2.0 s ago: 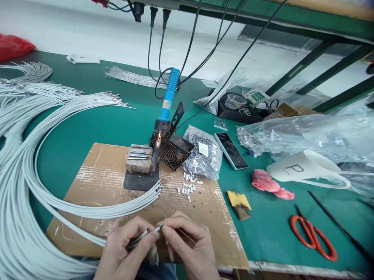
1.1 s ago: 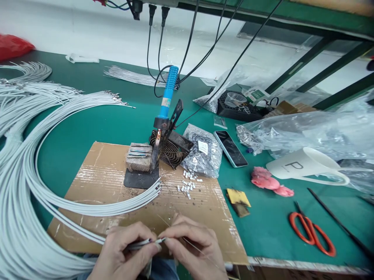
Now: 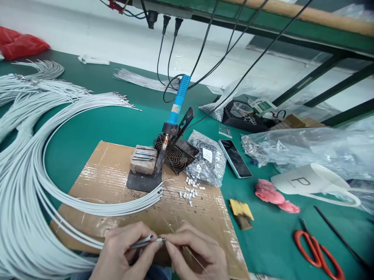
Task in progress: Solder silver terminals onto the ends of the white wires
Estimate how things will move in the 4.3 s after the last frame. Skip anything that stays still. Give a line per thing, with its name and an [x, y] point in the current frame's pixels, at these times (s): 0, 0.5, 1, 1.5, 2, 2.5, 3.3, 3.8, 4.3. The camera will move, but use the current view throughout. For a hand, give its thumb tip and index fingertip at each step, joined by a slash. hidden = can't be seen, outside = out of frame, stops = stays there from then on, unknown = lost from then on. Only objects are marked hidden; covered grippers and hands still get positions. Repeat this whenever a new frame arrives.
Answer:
white wire: [76, 236] [74, 237] [71, 238] [73, 234] [75, 236] [73, 235] [79, 226] [78, 228] [76, 229]
white wire: [77, 231] [76, 230] [75, 230] [76, 226] [77, 225] [76, 225] [81, 218] [80, 220] [78, 221]
thin solder wire: [190, 252] [201, 248] hidden hidden hidden [180, 228] [174, 238] [179, 233] [181, 235]
left hand: [157, 237]/[154, 255] [153, 232]/[156, 251] [158, 229]/[151, 236] [159, 234]/[149, 240] [159, 224]/[150, 231] [155, 215]/[146, 225] [151, 215]/[148, 229] [159, 219]/[147, 227] [160, 222]/[147, 231]
right hand: [166, 240]/[160, 245] [166, 230]/[166, 245] unknown

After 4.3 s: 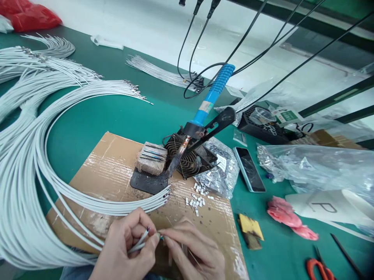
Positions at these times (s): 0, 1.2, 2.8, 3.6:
white wire: [73, 230] [75, 234] [85, 216] [88, 214]
white wire: [76, 220] [78, 224] [87, 208] [89, 205]
thin solder wire: [190, 254] hidden [197, 227] [193, 222]
left hand: [166, 234]/[151, 242] [158, 214]/[146, 221] [159, 207]/[152, 212] [158, 205]/[153, 210]
right hand: [165, 236]/[159, 232] [186, 196]/[188, 203] [171, 203]/[169, 208] [167, 200]/[166, 206]

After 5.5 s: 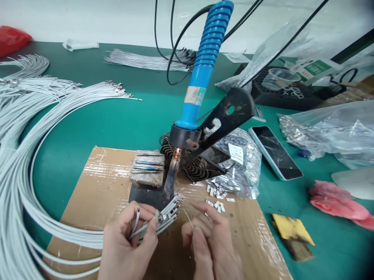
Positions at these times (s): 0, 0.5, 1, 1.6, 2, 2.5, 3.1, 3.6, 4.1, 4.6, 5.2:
white wire: [67, 275] [71, 265] [72, 259] [72, 258] [71, 257] [69, 258] [69, 261] [67, 260] [67, 260] stops
white wire: [68, 262] [71, 252] [73, 249] [72, 247] [72, 246] [70, 246] [70, 248] [69, 247] stops
thin solder wire: [191, 222] [201, 249] [204, 250] [207, 250] [208, 251] [206, 250] [206, 253] [205, 251] [205, 250] stops
small silver terminal: [164, 218] [166, 207] [167, 203] stops
left hand: [156, 220]/[155, 229] [159, 210]/[159, 218] [158, 208]/[160, 215] [160, 203]/[160, 210] [155, 204]/[156, 210] [155, 205]/[156, 211] [155, 207]/[156, 212] [158, 207]/[158, 211] [152, 204]/[155, 212] [152, 205]/[155, 213] [154, 208]/[157, 215]
right hand: [198, 219]/[192, 209] [184, 220]/[188, 239] unknown

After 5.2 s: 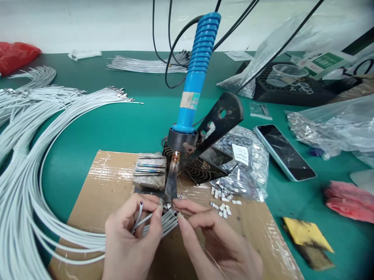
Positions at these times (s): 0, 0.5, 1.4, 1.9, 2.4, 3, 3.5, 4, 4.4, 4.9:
white wire: [71, 261] [71, 262] [69, 263] [70, 265] [69, 265] [73, 262] [78, 266] outside outside outside
white wire: [72, 250] [72, 250] [70, 250] [71, 251] [71, 251] [74, 248] [79, 246] outside outside [65, 279]
thin solder wire: [207, 252] [206, 251] [204, 249] [202, 251] [203, 251] [203, 250] [287, 241] [256, 273] [228, 271] outside
small silver terminal: [168, 206] [168, 206] [168, 207] [167, 207] [167, 206] [167, 208] [185, 248] [194, 268] [188, 269] hidden
left hand: [157, 211]/[160, 218] [159, 211]/[161, 217] [160, 210]/[162, 218] [160, 211]/[160, 218] [159, 211]/[160, 216] [158, 206]/[158, 212] [174, 242]/[167, 254] [169, 258]/[167, 260] [159, 239]/[159, 241] [167, 249]/[157, 259]
right hand: [182, 217]/[183, 234] [179, 216]/[181, 233] [178, 219]/[179, 231] [176, 218]/[176, 229] [177, 217]/[178, 231] [178, 217]/[177, 228] [303, 228]/[258, 223] [216, 227]/[217, 232] [189, 242]/[187, 248] [166, 250]/[158, 249]

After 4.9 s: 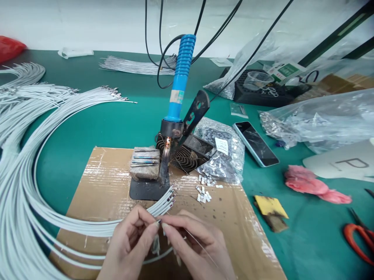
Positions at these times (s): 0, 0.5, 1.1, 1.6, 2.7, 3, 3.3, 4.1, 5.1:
white wire: [74, 252] [74, 250] [73, 257] [73, 249] [74, 249] [74, 249] [75, 248] [74, 250] [80, 246]
thin solder wire: [198, 243] [197, 242] [194, 246] [185, 249] [202, 242] [203, 246] [204, 249] [210, 248] [204, 240]
left hand: [162, 220]/[154, 234] [160, 223]/[155, 234] [157, 222]/[154, 241] [162, 217]/[158, 224] [160, 221]/[156, 227] [162, 223]/[156, 228] [162, 223]/[156, 226] [164, 221]/[154, 225] [161, 220]/[156, 232]
right hand: [161, 224]/[155, 223] [162, 224]/[158, 229] [162, 228]/[153, 233] [164, 224]/[156, 223] [164, 223]/[161, 223] [164, 226]/[161, 226] [167, 224]/[162, 221] [180, 222]/[178, 225] [166, 219]/[162, 218]

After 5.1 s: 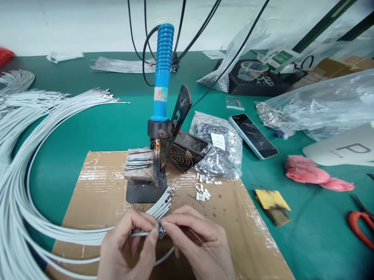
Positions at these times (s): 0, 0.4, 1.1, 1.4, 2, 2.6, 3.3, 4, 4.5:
white wire: [70, 261] [70, 258] [74, 247] [76, 242] [75, 240] [75, 239] [71, 241] stops
thin solder wire: [202, 243] [200, 242] [194, 225] [190, 222] stops
small silver terminal: [162, 229] [161, 228] [158, 199] [158, 194] stops
left hand: [157, 224]/[152, 238] [154, 223]/[153, 236] [149, 200]/[150, 209] [150, 195]/[150, 203] [146, 192]/[147, 198] stops
right hand: [162, 223]/[157, 223] [163, 220]/[157, 218] [181, 202]/[183, 219] [173, 201]/[176, 216] [173, 196]/[175, 212] stops

